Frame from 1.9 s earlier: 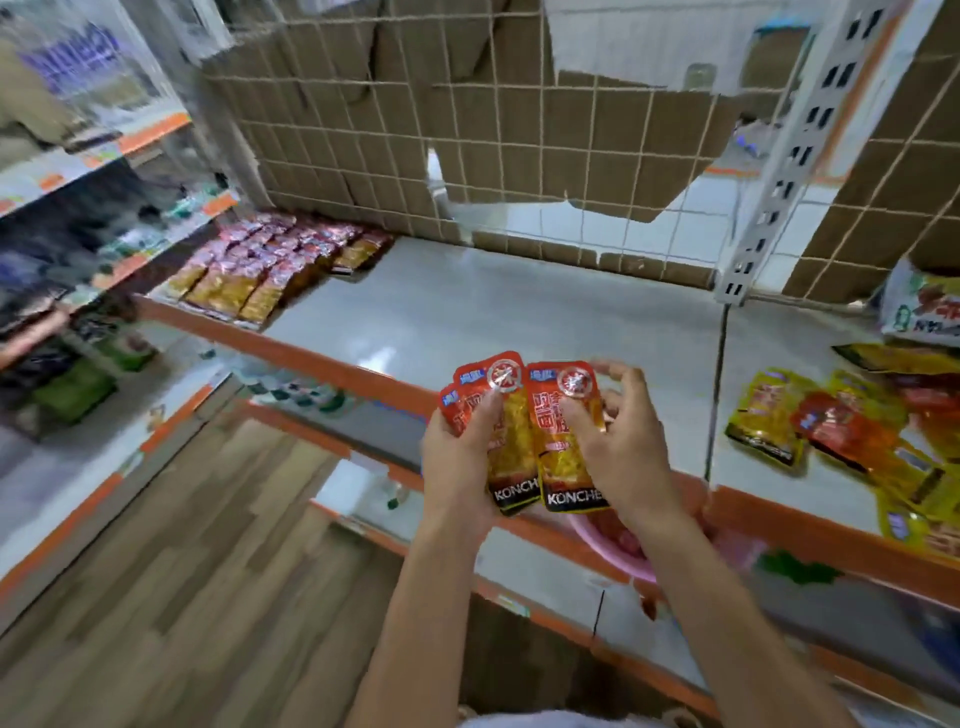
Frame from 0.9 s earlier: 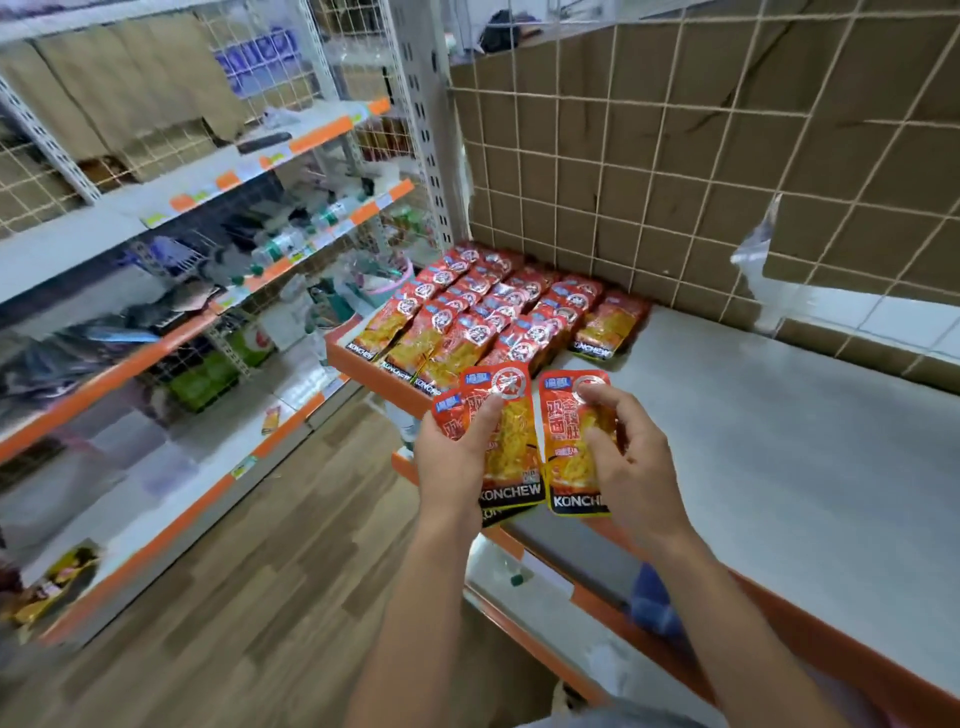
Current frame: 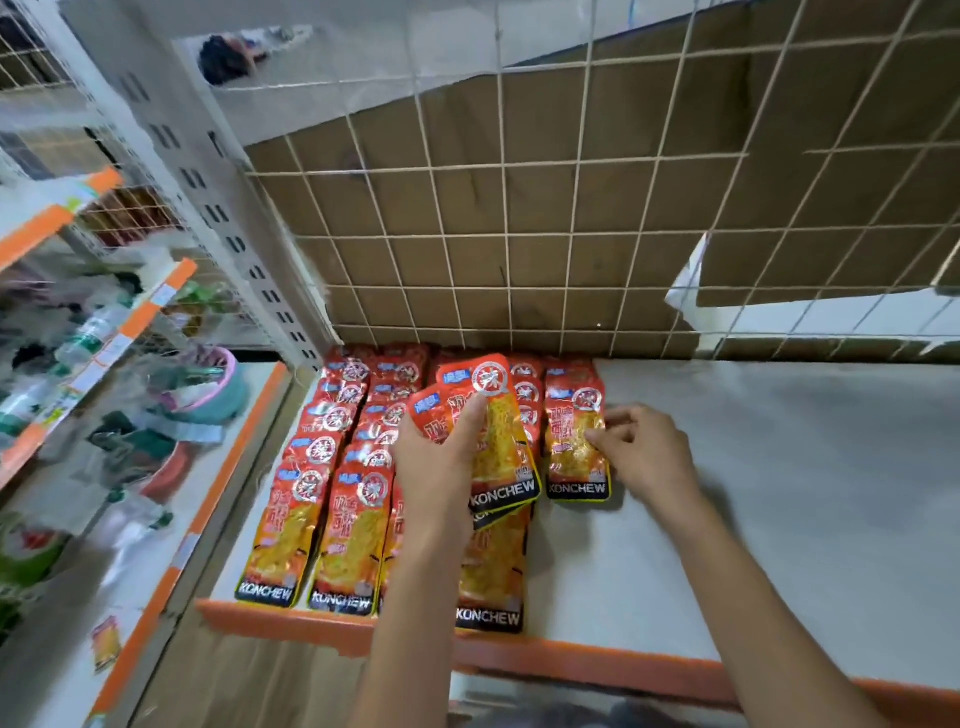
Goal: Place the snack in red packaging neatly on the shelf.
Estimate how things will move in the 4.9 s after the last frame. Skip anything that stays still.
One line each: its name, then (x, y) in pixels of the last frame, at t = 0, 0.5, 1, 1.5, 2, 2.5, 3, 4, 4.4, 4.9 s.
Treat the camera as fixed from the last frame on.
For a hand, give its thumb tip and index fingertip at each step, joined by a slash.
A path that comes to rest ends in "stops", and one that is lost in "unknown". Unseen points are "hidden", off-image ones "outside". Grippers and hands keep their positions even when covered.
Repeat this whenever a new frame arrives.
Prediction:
red snack packet: (578, 443) (577, 435) (576, 415) (576, 393) (576, 393) (576, 393) (576, 393) hidden hidden hidden
red snack packet: (492, 431) (516, 433) (568, 443) (577, 464) (578, 441) (578, 417) (578, 417) hidden hidden hidden
red snack packet: (462, 450) (481, 448) (507, 452) (507, 437) (571, 452) (575, 498) (590, 499) hidden hidden hidden
left hand: (487, 396)/(456, 392) (507, 387)/(469, 388) (515, 386)/(487, 389) (490, 383)/(490, 385) (557, 395)/(558, 422) (534, 434)/(534, 417) (603, 472)/(609, 454) outside outside outside
right hand: (584, 430)/(594, 423) (582, 424)/(599, 412) (591, 431)/(591, 413) (596, 450)/(605, 437) (586, 442)/(589, 431) (599, 489)/(599, 489) (674, 504)/(673, 494) outside outside outside

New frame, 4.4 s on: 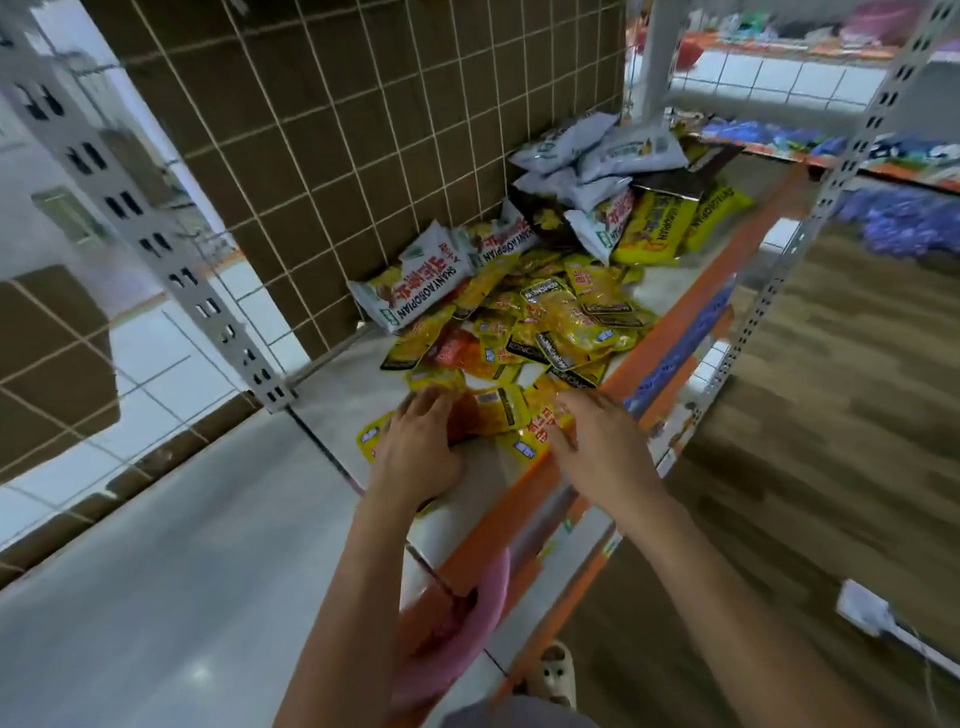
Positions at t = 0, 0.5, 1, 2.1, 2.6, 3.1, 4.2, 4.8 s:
red snack packet: (483, 411) (443, 409) (434, 405) (411, 400) (386, 396) (386, 391) (427, 394) (402, 498)
red snack packet: (468, 353) (458, 346) (419, 375) (431, 373) (399, 375) (407, 372) (450, 375) (413, 474)
red snack packet: hidden hidden hidden hidden hidden hidden (470, 282) (437, 447)
left hand: (453, 451)/(452, 390) (444, 387)/(445, 381) (410, 339)/(409, 348) (419, 344)/(398, 352) (381, 348)/(367, 349) (388, 341)/(368, 345) (430, 342)/(412, 350) (379, 441)/(385, 430)
right hand: (549, 422)/(548, 398) (457, 352)/(458, 321) (463, 328)/(449, 317) (499, 301)/(485, 290) (444, 345)/(428, 349) (459, 342)/(453, 336) (471, 297)/(465, 284) (420, 399)/(381, 388)

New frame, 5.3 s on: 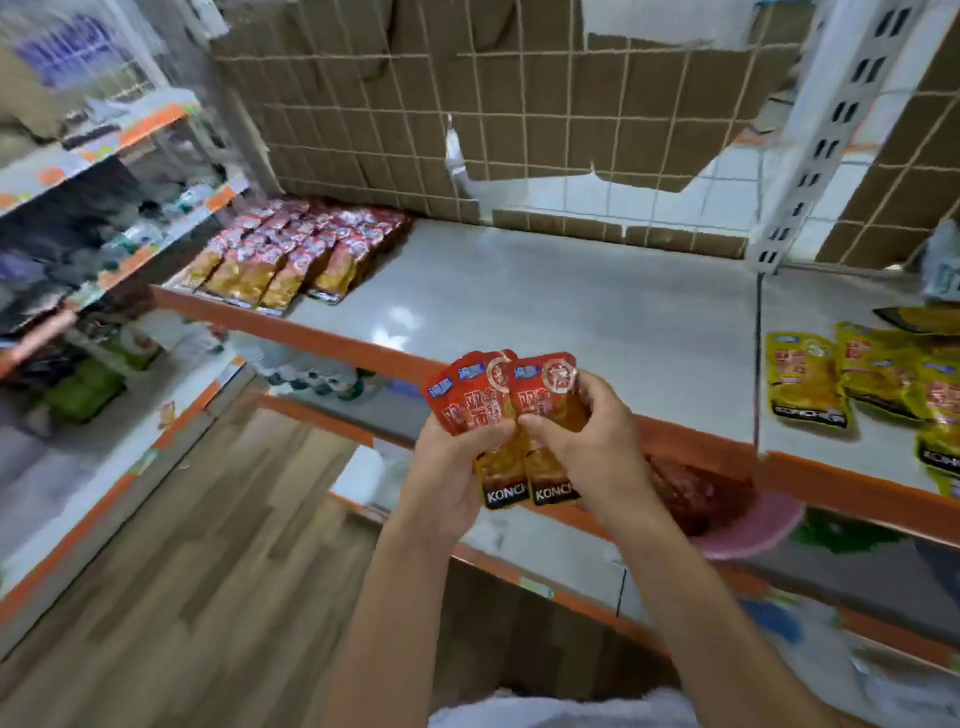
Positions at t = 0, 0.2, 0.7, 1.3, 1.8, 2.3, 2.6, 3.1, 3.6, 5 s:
red snack packet: (470, 435) (372, 452) (248, 365) (249, 288) (284, 244) (299, 217) (290, 223) (279, 243) (277, 237) (419, 241)
red snack packet: (495, 429) (396, 444) (265, 353) (265, 279) (299, 236) (319, 200) (311, 207) (302, 230) (320, 287) (318, 289)
red snack packet: (549, 428) (444, 422) (318, 331) (325, 290) (317, 286) (317, 284) (322, 278) (328, 273) (328, 273) hidden
left hand: (524, 430)/(505, 389) (425, 425)/(404, 403) (276, 333)/(269, 327) (255, 270)/(257, 270) (303, 232)/(292, 227) (323, 196)/(322, 195) (311, 203)/(312, 206) (302, 225)/(304, 216) (279, 211)/(294, 218) (372, 241)/(379, 224)
right hand: (515, 412)/(552, 369) (409, 406)/(454, 370) (337, 317)/(329, 307) (341, 277)/(342, 270) (346, 267)/(352, 268) (336, 269)/(359, 271) (340, 278)/(349, 269) (346, 246)/(357, 254) (339, 280)/(336, 275) (425, 228)/(440, 229)

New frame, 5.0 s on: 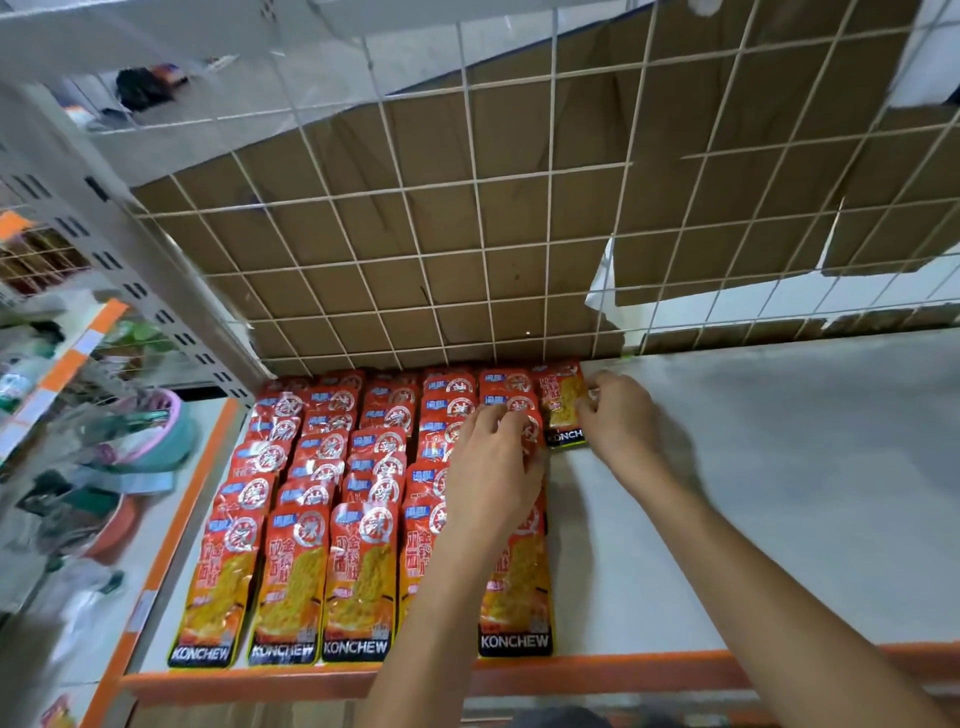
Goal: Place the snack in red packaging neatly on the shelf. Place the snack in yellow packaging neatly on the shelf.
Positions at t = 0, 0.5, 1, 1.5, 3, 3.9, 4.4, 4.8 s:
yellow snack packet: hidden outside outside outside (766, 382) (660, 388) stops
yellow snack packet: hidden hidden outside outside (901, 395) (737, 398) (691, 403) (684, 403)
left hand: (536, 443)/(521, 407) (635, 444)/(634, 415) outside outside (829, 396)/(760, 352) (686, 400)/(654, 394) (654, 385)/(647, 399) (670, 385)/(645, 390)
right hand: (580, 389)/(589, 381) (727, 470)/(736, 449) outside outside (926, 397)/(919, 374) (741, 386)/(745, 356) (694, 392)/(707, 370) (689, 390)/(704, 376)

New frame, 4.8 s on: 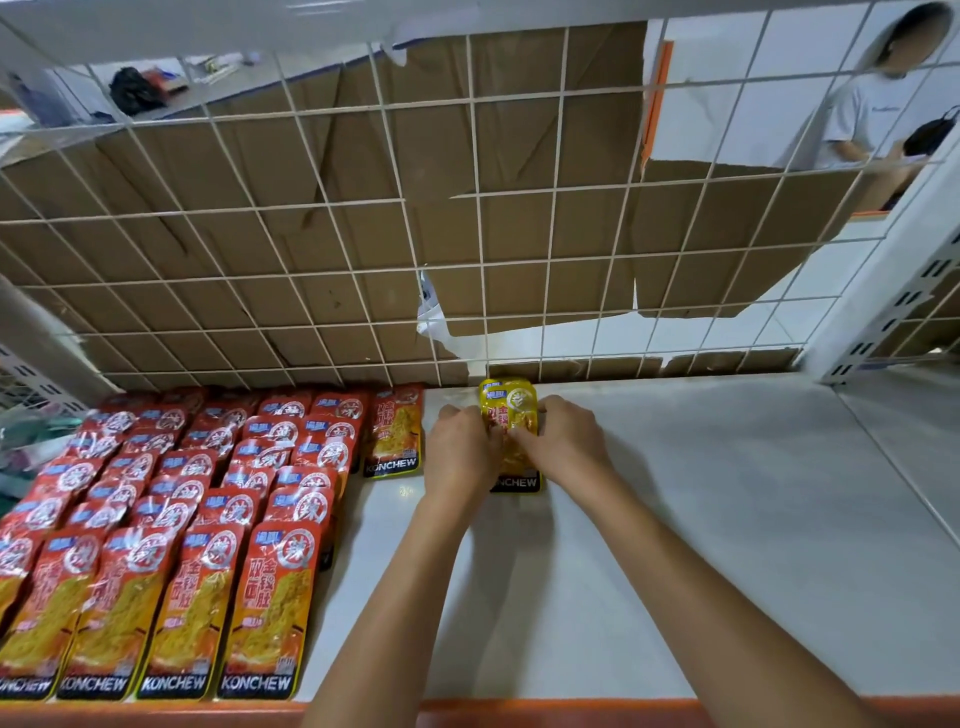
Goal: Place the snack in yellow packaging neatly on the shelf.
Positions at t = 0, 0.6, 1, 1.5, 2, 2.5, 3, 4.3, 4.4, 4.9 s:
yellow snack packet: (499, 413) (505, 385) stops
yellow snack packet: (513, 437) (509, 413) stops
yellow snack packet: hidden hidden hidden outside outside (950, 464) (645, 455) (512, 469) (512, 467) (512, 423)
yellow snack packet: hidden hidden hidden outside outside (946, 494) (605, 470) (405, 440) (408, 443) (462, 447)
yellow snack packet: hidden outside outside outside outside (880, 479) (595, 476) (374, 455) (377, 457) (426, 480)
left hand: (494, 418)/(477, 422) (639, 452)/(642, 411) outside/(937, 443) outside outside (888, 409)/(931, 454) (628, 419)/(613, 455) (378, 436)/(363, 393) (384, 437)/(368, 392) (452, 442)/(420, 390)
right hand: (510, 424)/(536, 410) (788, 467)/(801, 440) outside outside outside outside/(925, 436) (649, 497)/(670, 458) (517, 440)/(529, 440) (518, 436)/(530, 435) (500, 433)/(506, 408)

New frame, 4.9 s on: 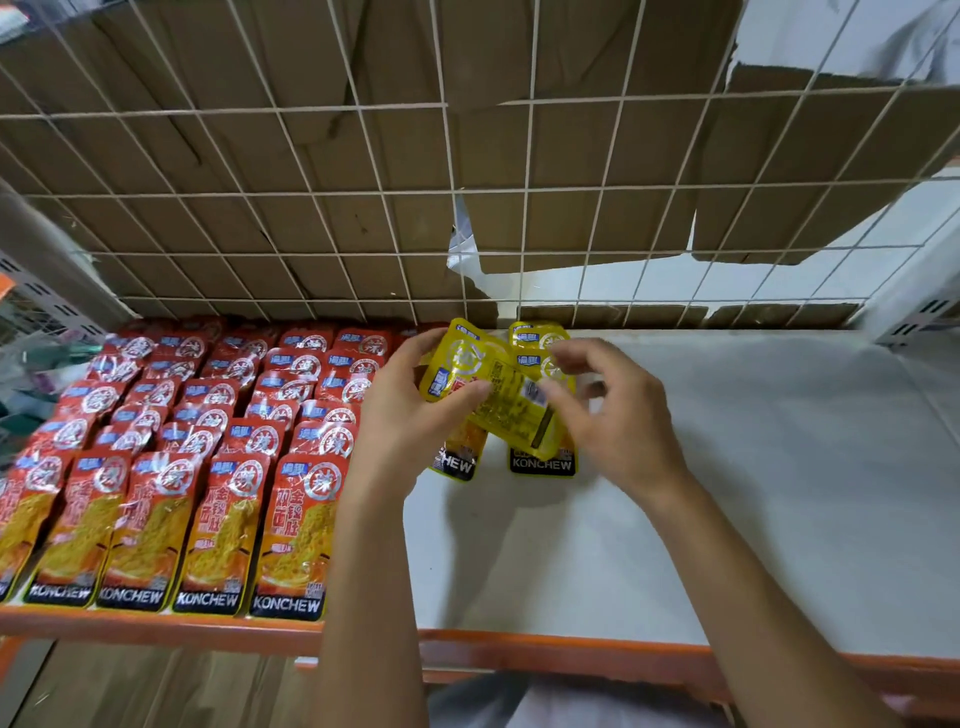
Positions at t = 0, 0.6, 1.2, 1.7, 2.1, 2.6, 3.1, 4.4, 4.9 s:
yellow snack packet: (497, 389) (579, 399) (552, 440) (555, 399) (555, 399) (555, 399) (555, 399) hidden hidden
yellow snack packet: (458, 420) (455, 385) (462, 391) (533, 451) (548, 480) (554, 482) (554, 482) hidden hidden
left hand: (486, 382)/(453, 327) (451, 368)/(450, 333) (458, 384)/(459, 344) (519, 440)/(514, 414) (532, 459)/(521, 430) (538, 415)/(525, 391) (849, 435)/(850, 407) outside outside
right hand: (538, 376)/(545, 350) (575, 410)/(564, 401) (546, 450)/(575, 420) (582, 422)/(585, 416) (560, 454)/(581, 428) (626, 442)/(633, 423) outside outside outside

